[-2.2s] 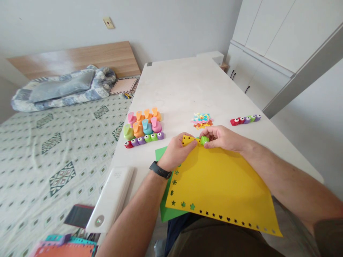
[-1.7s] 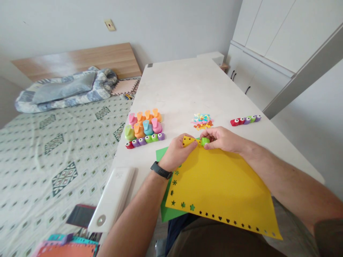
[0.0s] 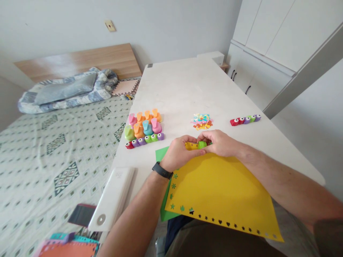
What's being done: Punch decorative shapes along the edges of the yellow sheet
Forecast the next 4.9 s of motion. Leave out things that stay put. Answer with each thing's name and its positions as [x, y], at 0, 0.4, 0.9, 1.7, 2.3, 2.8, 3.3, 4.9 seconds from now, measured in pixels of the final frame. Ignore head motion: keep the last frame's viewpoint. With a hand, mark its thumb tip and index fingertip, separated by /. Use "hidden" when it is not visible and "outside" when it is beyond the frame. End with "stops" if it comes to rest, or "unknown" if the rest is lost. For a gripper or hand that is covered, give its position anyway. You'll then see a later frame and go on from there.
small green craft punch: [203, 144] [203, 138] [204, 129] [206, 125] [207, 123] [206, 124] [207, 121] [127, 156]
left hand: [205, 151]/[198, 142] [199, 149]/[195, 141] [197, 148]/[195, 142] stops
right hand: [200, 152]/[198, 145] [202, 145]/[199, 138] [205, 124]/[202, 130] [206, 122]/[204, 125] [207, 120]/[205, 123] [206, 121]/[205, 123] [206, 121]/[206, 119] [124, 156]/[125, 153]

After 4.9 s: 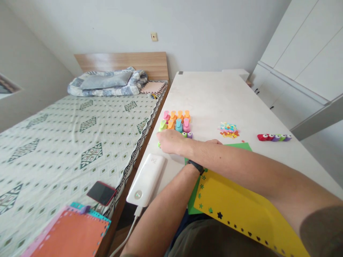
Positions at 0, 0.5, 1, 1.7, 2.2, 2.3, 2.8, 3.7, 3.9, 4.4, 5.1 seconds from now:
yellow paper sheet: hidden [250, 198] [251, 196] [251, 195] [251, 194] [251, 193] [251, 193] [250, 191] [250, 189] [250, 190] [249, 192]
small red craft punch: [260, 137] [260, 137] [260, 137] [260, 137] [260, 137] [260, 137] [260, 137] [255, 132] [251, 135] [238, 145] [239, 148]
right hand: [162, 144]/[161, 142] [202, 127]/[204, 124] [265, 125]/[266, 123] [272, 128]/[274, 124] [286, 123]/[286, 122] [291, 122]/[291, 121] [284, 124]/[282, 122] [259, 134]/[257, 131] [255, 138]/[254, 135] [241, 150]/[237, 143] [240, 153]/[236, 145]

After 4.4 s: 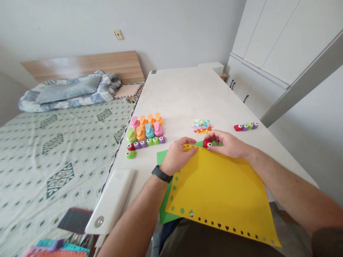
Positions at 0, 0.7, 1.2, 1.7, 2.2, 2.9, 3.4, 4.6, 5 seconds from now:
right hand: [209, 149]/[205, 141] [208, 152]/[205, 144] [207, 153]/[202, 146] [209, 154]/[203, 147] [208, 155]/[203, 148] [208, 155]/[205, 150] stops

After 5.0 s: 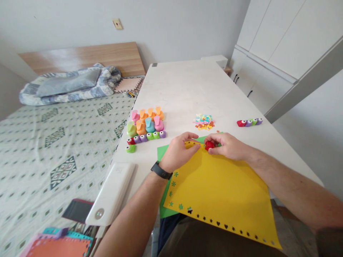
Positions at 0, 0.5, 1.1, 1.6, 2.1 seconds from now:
left hand: [199, 145]/[198, 137] [212, 157]/[202, 138] [214, 160]/[205, 147] stops

